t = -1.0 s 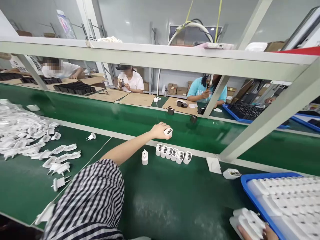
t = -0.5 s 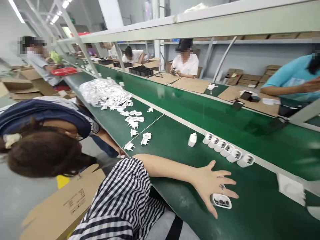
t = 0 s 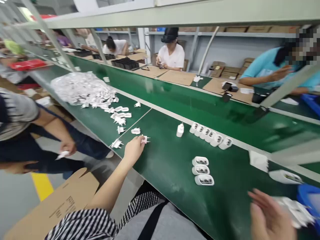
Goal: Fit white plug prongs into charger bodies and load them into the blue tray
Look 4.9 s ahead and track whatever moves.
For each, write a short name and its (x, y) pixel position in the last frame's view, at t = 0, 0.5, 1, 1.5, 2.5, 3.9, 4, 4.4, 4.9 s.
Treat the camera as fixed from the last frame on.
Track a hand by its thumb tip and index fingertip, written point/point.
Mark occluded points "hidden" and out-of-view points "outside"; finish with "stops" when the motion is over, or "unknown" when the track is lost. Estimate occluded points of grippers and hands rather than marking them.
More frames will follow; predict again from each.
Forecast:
white charger body: (204, 180) (206, 179) (202, 182) (206, 188) (235, 198) (251, 199) stops
white charger body: (201, 171) (201, 171) (201, 171) (201, 171) (201, 171) (204, 178) (206, 180) (210, 182) (211, 180)
white plug prong cap: (144, 139) (225, 184) (209, 182) (209, 187) (241, 197) (254, 200) stops
white plug prong cap: (135, 131) (135, 131) (135, 131) (135, 131) hidden (208, 176) (209, 177) stops
left hand: (145, 143)/(146, 140) (206, 188)/(203, 180) (204, 186)/(206, 176) (204, 188)/(206, 178) (145, 136)/(148, 131) (205, 181)/(204, 173) (203, 182)/(201, 175) (203, 182)/(201, 178) (200, 180)/(202, 179)
right hand: (243, 198)/(243, 188) (219, 185)/(219, 178) (210, 184)/(205, 178) (211, 188)/(204, 181) (240, 199)/(240, 198) (209, 179)/(202, 170) (209, 180)/(201, 173) stops

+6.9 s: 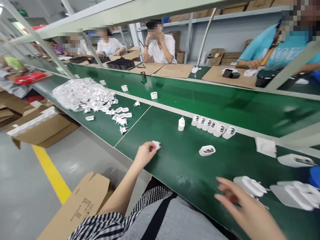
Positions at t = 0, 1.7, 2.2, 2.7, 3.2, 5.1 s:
white charger body: (207, 151) hidden hidden (202, 175) (206, 179) (227, 191)
white plug prong cap: (156, 145) hidden hidden (203, 173) (208, 176) (231, 191)

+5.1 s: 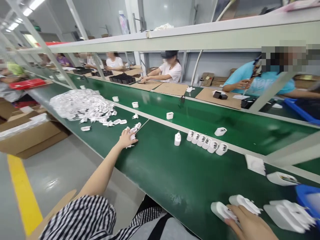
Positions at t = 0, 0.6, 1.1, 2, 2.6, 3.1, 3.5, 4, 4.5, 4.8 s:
white plug prong cap: (130, 142) (158, 162) (163, 162) (221, 159) (217, 157) (218, 159) (231, 169) hidden hidden hidden
white plug prong cap: hidden (158, 153) (162, 153) (162, 153) (162, 153) (162, 153) (172, 157) (187, 164) (191, 164) (193, 164)
white plug prong cap: (138, 126) (164, 141) stops
white plug prong cap: (133, 131) (151, 141) stops
white plug prong cap: (133, 137) (143, 143) (153, 148) stops
white charger body: (221, 131) (232, 134) (224, 150) (199, 189) stops
white charger body: (222, 149) (222, 149) (222, 149) (216, 161) (215, 160) (215, 162) (228, 172) (250, 188) hidden hidden
white charger body: (170, 115) (170, 115) (170, 115) (170, 115) (170, 115) (170, 115) (170, 115) (170, 115) (250, 135) (224, 130)
left hand: (136, 140)/(135, 134) (161, 153)/(160, 149) (162, 163)/(164, 159) (210, 154)/(213, 152) (217, 164)/(214, 155) (213, 165)/(214, 160) (181, 159)/(182, 150) (183, 152)/(187, 152) (249, 139)/(249, 136) (222, 133)/(223, 125)
right hand: (228, 212)/(222, 207) (243, 137)/(236, 127) (221, 150)/(225, 149) (219, 160)/(214, 157) (217, 161)/(212, 157) (217, 163)/(217, 163) (235, 173)/(233, 172) (226, 171)/(215, 154) (243, 195)/(229, 176) (214, 176)/(204, 161)

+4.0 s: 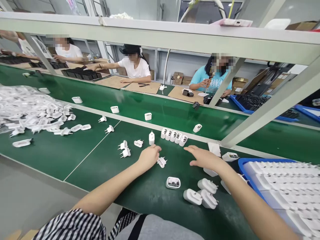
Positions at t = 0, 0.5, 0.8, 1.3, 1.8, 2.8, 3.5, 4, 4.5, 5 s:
white plug prong cap: (162, 162) (165, 161) (167, 161) (173, 161) (171, 157) (166, 152) (165, 152) (165, 152) (168, 152) (169, 152)
white charger body: (198, 128) (208, 128) (188, 125) (164, 152) (164, 156) (164, 155) (164, 155) (164, 154) (167, 154) (168, 153)
white charger body: (148, 116) (148, 116) (148, 116) (148, 116) (148, 116) (148, 116) (148, 116) (148, 116) (148, 116) (200, 127)
left hand: (157, 151)/(161, 150) (209, 130)/(209, 127) (188, 128)/(189, 120) (163, 155)/(166, 147) (173, 148)/(174, 149) (166, 156)/(166, 150) (162, 158)/(162, 155) (165, 156)/(164, 153) (162, 160)/(163, 154) (169, 158)/(171, 151)
right hand: (193, 161)/(184, 147) (205, 179)/(196, 165) (184, 168)/(176, 156) (176, 163)/(170, 156) (172, 153)/(161, 140) (167, 155)/(166, 151) stops

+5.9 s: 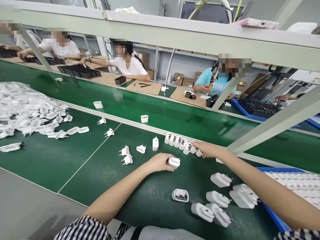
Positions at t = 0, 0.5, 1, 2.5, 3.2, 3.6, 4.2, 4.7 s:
white plug prong cap: (174, 161) (174, 160) (175, 161) (178, 155) (187, 158) (194, 156) (181, 161) (184, 164)
white charger body: (174, 163) (173, 164) (174, 165) (175, 164) (180, 174) (182, 165) (178, 164) (183, 168)
white charger body: (145, 119) (145, 119) (145, 119) (145, 119) (145, 119) (145, 119) (145, 119) (177, 138)
left hand: (174, 170)/(175, 158) (173, 166)/(173, 159) (170, 165)/(171, 161) (177, 166)/(175, 160) (181, 185)/(184, 161) (184, 159)/(182, 161) (183, 168)/(181, 159) (186, 174)/(185, 161)
right hand: (207, 155)/(193, 145) (173, 166)/(172, 162) (175, 166)/(176, 165) (179, 157)/(175, 154) (186, 159)/(186, 160) (193, 156)/(192, 158) (185, 163)/(180, 160) (206, 143)/(202, 136)

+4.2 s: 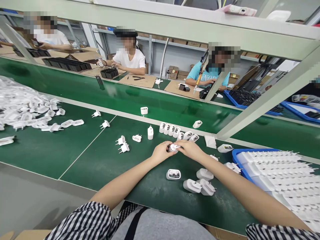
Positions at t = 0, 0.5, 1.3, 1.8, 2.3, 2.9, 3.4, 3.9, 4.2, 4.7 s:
white charger body: (198, 124) (198, 132) (198, 141) stops
left hand: (175, 152)/(174, 145) (178, 157)/(177, 146) (175, 155)/(176, 147) (174, 154)/(175, 148) (173, 152)/(173, 151) (171, 152)/(173, 151) (172, 156)/(172, 152) (173, 152)/(173, 151) (173, 155)/(173, 150) (126, 143)/(127, 139)
right hand: (177, 147)/(172, 145) (196, 130)/(193, 125) (204, 145)/(197, 137) (177, 153)/(175, 150) (177, 152)/(177, 151) (178, 153)/(179, 154) (178, 155)/(177, 153) (181, 154)/(179, 151) (182, 156)/(179, 150) (197, 167)/(193, 157)

